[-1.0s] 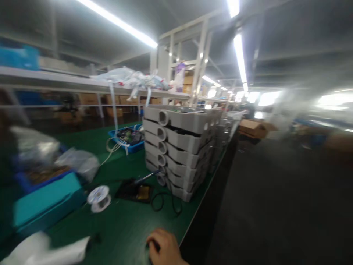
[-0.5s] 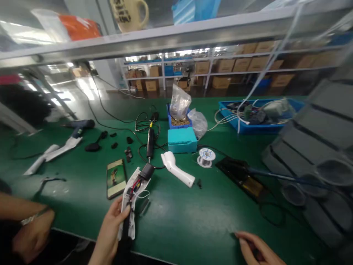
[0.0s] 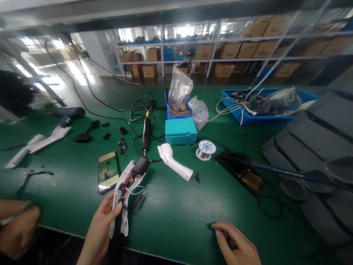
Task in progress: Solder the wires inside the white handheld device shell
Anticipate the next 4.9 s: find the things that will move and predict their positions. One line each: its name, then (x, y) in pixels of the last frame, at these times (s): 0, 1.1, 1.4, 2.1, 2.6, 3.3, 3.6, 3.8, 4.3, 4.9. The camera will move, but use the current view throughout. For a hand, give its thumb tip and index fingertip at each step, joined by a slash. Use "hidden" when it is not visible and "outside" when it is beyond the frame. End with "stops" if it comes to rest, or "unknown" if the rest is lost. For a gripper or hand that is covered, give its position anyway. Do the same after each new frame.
white device shell with wires and black nozzle: (126, 183) (129, 184) (128, 184) (129, 188) (132, 184) (134, 177) (134, 177) (135, 178) (134, 174) (134, 184)
small black plastic cable clamp: hidden (194, 179) (198, 194) (199, 201) stops
left hand: (127, 204)/(120, 192) (128, 204)/(122, 191) (127, 203)/(122, 191) (126, 205)/(126, 192) (123, 205)/(131, 190) (125, 200)/(131, 191) (126, 200)/(131, 191) (128, 201)/(134, 195) (130, 212)/(132, 205) (124, 222)/(131, 218)

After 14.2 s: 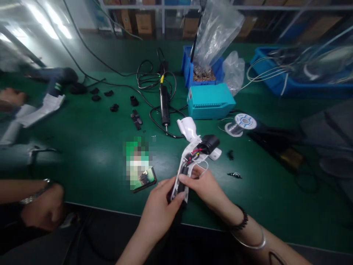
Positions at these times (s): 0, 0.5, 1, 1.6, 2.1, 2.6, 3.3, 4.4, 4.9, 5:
white device shell with wires and black nozzle: (189, 159) (187, 156) (187, 155) (188, 156) (188, 155) (186, 157) (189, 158) (183, 154) (181, 160) (178, 161)
small black plastic cable clamp: (235, 175) (235, 175) (235, 175) (235, 175) (235, 175) (232, 172) (182, 192) hidden hidden hidden
left hand: (180, 192)/(183, 178) (182, 187)/(184, 179) (181, 187)/(182, 178) (179, 188)/(182, 180) (179, 204)/(170, 191) (180, 203)/(170, 190) (181, 207)/(172, 193) (169, 208)/(175, 187) (165, 196)/(172, 181) (164, 196)/(172, 181)
right hand: (178, 177)/(182, 174) (194, 178)/(193, 161) (199, 159)/(192, 157) (197, 192)/(175, 184) (197, 196)/(175, 189) (240, 173)/(233, 170) (187, 192)/(184, 192) (177, 187)/(171, 189) (186, 172)/(179, 158) (192, 151)/(185, 142)

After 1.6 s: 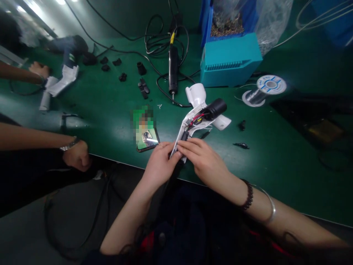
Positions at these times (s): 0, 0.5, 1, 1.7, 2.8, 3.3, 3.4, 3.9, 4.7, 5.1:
white device shell with wires and black nozzle: (191, 123) (190, 122) (188, 125) (191, 125) (186, 121) (183, 127) (181, 129) (187, 124) stops
black electric screwdriver: (173, 68) (173, 68) (173, 68) (173, 68) (173, 68) (173, 68) (173, 68) (173, 68) outside (157, 32)
small black plastic cable clamp: (241, 145) (241, 145) (237, 142) (180, 154) hidden hidden hidden hidden hidden hidden
left hand: (178, 151)/(183, 146) (177, 164)/(171, 154) (178, 163)/(171, 153) (179, 167)/(172, 155) (167, 164)/(175, 151) (166, 157)/(174, 146) (165, 157)/(173, 147) (172, 164)/(178, 152) (185, 163)/(184, 155) (188, 165)/(185, 156)
right hand: (195, 155)/(175, 147) (195, 158)/(175, 151) (245, 142)/(239, 141) (185, 153)/(182, 152) (177, 151)/(171, 152) (186, 137)/(180, 123) (194, 116)/(187, 106) (180, 80)/(176, 83) (159, 22)/outside (138, 48)/(139, 24)

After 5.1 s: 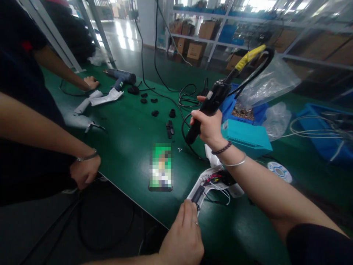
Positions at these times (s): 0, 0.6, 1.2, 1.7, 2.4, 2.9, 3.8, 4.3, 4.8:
white device shell with wires and black nozzle: (206, 179) (205, 182) (209, 181) (210, 180) (211, 180) (210, 180) (209, 180) (200, 180) (193, 180)
black electric screwdriver: (208, 109) (269, 120) (328, 226) (320, 209) (322, 208) (320, 210) (334, 221) (346, 238) outside
left hand: (201, 226)/(197, 212) (196, 219)/(196, 208) (202, 217)/(196, 204) (200, 215)/(197, 204) (200, 215)/(197, 205) (197, 215)/(196, 205) (197, 214)/(195, 205) unknown
right hand: (192, 113)/(196, 99) (231, 128)/(239, 107) (296, 211)/(303, 186) (275, 199)/(284, 173) (282, 200)/(281, 168) (287, 205)/(284, 170) (295, 217)/(301, 180) (254, 219)/(278, 175) (274, 227)/(283, 179)

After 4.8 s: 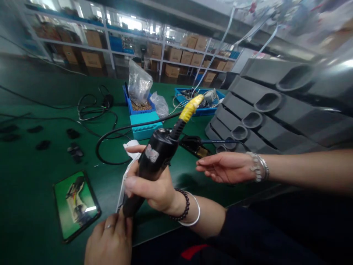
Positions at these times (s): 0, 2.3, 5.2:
white device shell with wires and black nozzle: (123, 188) (131, 178) (136, 178)
left hand: (123, 223)/(127, 223) (129, 217)/(127, 208) (131, 228)/(130, 207)

